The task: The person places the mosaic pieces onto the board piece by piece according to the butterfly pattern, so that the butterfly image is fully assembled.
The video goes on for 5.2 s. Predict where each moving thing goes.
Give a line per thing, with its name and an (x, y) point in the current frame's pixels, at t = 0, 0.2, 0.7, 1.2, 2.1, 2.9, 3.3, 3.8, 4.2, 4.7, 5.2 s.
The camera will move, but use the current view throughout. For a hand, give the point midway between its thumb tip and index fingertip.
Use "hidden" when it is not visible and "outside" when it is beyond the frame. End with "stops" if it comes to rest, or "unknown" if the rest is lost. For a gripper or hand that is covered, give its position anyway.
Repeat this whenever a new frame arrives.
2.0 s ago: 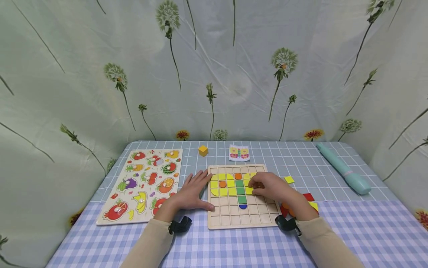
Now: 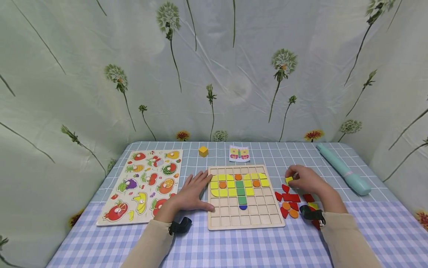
yellow square mosaic piece: (289, 179) (286, 179) (270, 182) (259, 188) stops
right hand: (286, 183) (283, 180) (269, 180) (256, 187) (256, 192) (284, 190) (299, 193) (310, 202) (307, 201) (314, 203) (319, 205)

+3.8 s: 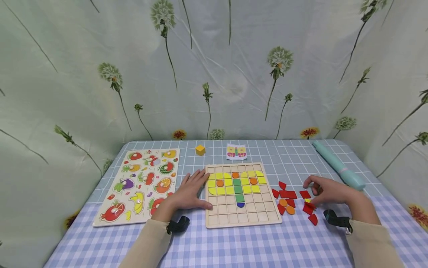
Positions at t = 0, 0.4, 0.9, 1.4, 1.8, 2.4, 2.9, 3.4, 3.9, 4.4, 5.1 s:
yellow quarter-circle mosaic piece: (308, 202) (307, 202) (312, 200) (315, 200) (307, 191) (281, 180) (266, 186) stops
right hand: (307, 198) (304, 197) (310, 199) (316, 201) (305, 194) (277, 182) (263, 185) (262, 187) (262, 189) (261, 190) (272, 184)

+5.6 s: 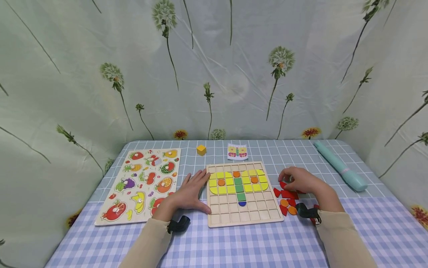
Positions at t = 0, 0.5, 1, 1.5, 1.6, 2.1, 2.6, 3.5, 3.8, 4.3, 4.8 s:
red quarter-circle mosaic piece: (283, 185) (279, 177) (257, 179) (232, 188) (226, 191) (213, 198) stops
right hand: (281, 187) (274, 182) (255, 181) (228, 192) (223, 194) (210, 200) (210, 202) (216, 202) (231, 196) (265, 188) (283, 194)

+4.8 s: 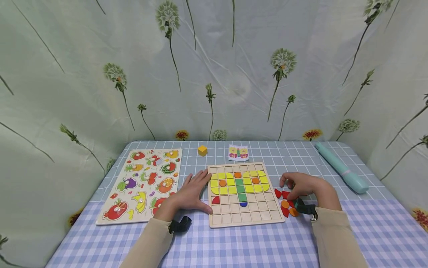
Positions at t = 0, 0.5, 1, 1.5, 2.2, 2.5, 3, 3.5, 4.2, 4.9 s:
red square mosaic piece: (286, 195) (283, 186) (268, 175) (240, 187) (224, 199) stops
red square mosaic piece: (295, 197) (295, 197) (295, 197) (295, 197) (295, 197) (295, 197) (295, 197) (295, 197) (294, 197) (285, 184)
right hand: (284, 195) (281, 190) (264, 175) (237, 186) (220, 199) (220, 202) (231, 198) (262, 185) (289, 193) (284, 188)

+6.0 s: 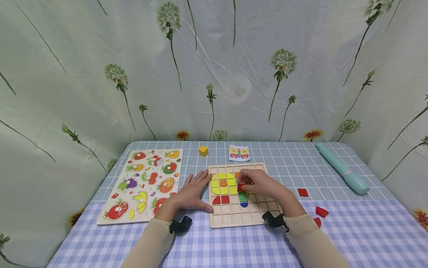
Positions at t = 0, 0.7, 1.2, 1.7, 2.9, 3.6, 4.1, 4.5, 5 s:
red square mosaic piece: (241, 188) (234, 198) stops
red quarter-circle mosaic piece: (279, 189) (279, 189) (279, 189) hidden (279, 186) (259, 180) (241, 184) (225, 197) (217, 205)
right hand: (238, 187) (231, 199) (231, 200) (249, 192) (277, 190) (257, 181) (237, 186) (221, 198) (212, 206)

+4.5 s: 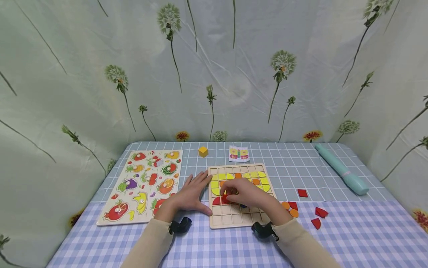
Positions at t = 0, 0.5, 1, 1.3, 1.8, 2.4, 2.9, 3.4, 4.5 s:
red quarter-circle mosaic piece: (225, 198) (217, 206) stops
right hand: (221, 199) (212, 207) (211, 212) (211, 214) (212, 214) (218, 211) (236, 198) (266, 185) (297, 189)

